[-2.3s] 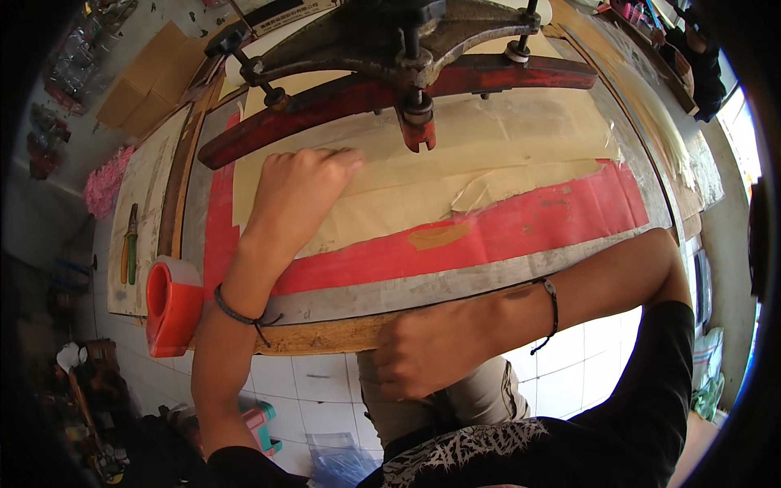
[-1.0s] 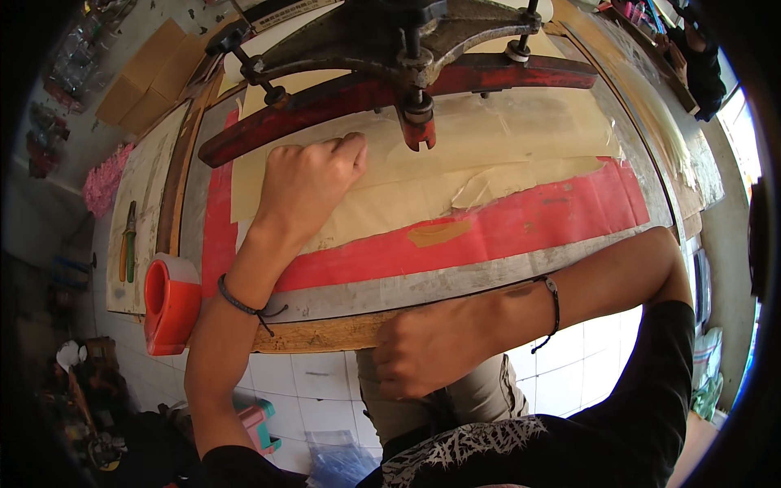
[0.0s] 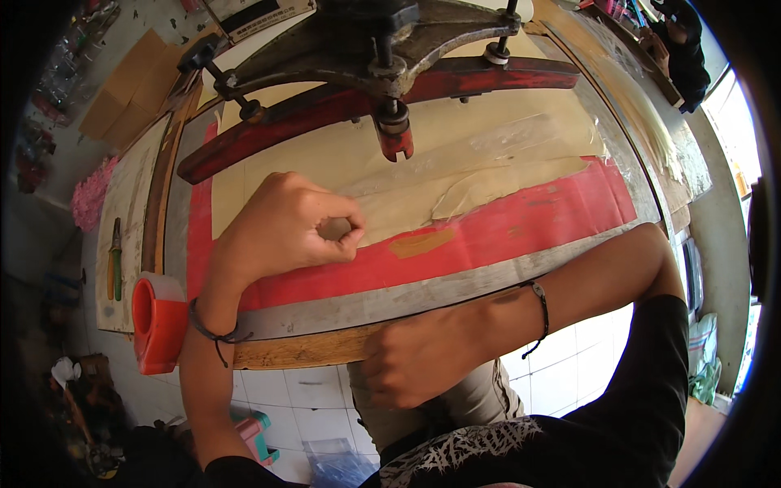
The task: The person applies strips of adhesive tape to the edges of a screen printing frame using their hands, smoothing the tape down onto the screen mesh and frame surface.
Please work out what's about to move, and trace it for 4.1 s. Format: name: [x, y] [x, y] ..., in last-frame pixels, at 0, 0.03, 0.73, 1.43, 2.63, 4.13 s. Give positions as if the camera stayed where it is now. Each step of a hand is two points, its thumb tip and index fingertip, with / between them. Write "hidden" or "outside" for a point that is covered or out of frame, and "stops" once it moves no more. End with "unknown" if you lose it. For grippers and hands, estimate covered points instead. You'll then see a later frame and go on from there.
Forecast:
clear plastic strip: [417, 174] [418, 175] [409, 179] [424, 252] [502, 185] [507, 211]
left hand: [353, 235]/[339, 229] [354, 239]/[338, 232] [341, 242]/[321, 214] [373, 293]/[371, 247] [488, 199]/[482, 200] [445, 247]/[449, 235]
right hand: [395, 384]/[403, 375] [395, 382]/[404, 375] [395, 374]/[401, 368] [399, 378]/[404, 372] [376, 381]/[380, 364] [369, 328]/[406, 304]

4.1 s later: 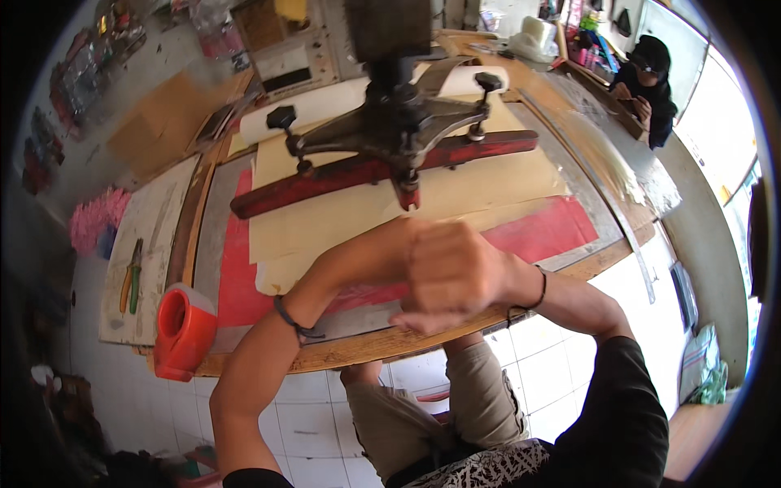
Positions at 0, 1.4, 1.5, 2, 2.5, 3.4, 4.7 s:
clear plastic strip: [488, 242] [354, 273] [354, 273] [346, 266] [342, 270] [352, 274] [364, 274]
left hand: [445, 267]/[447, 260] [343, 280]/[327, 276] [338, 274]/[321, 265] [315, 273]/[314, 270] [322, 262]/[314, 272] [323, 271]/[317, 272] [368, 254]/[355, 273]
right hand: [396, 314]/[421, 297] [388, 262]/[392, 250] [390, 260]/[396, 250] [387, 260]/[387, 251] [386, 269]/[383, 255] [386, 259]/[388, 250] [389, 271]/[387, 260]

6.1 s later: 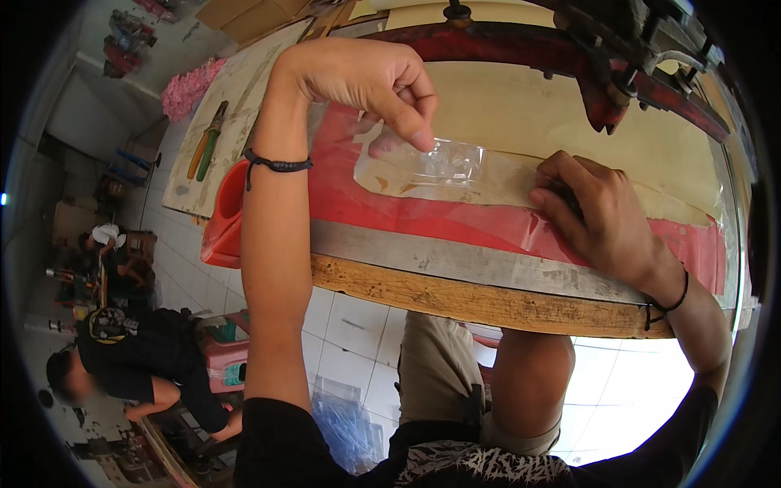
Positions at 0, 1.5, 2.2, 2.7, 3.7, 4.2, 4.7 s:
clear plastic strip: [470, 171] [473, 185] [481, 177] [497, 197] [515, 197] [524, 198] [532, 199]
left hand: [421, 154]/[399, 140] [423, 187]/[427, 173] [421, 164]/[402, 161] [468, 174]/[439, 170] [493, 183]/[487, 179] [510, 179]/[505, 184] [516, 187]/[509, 187]
right hand: [542, 197]/[551, 182] [544, 208]/[548, 188] [555, 204]/[563, 189] [563, 200]/[562, 192] [560, 200]/[562, 190] [562, 203]/[562, 184] [556, 206]/[557, 181]

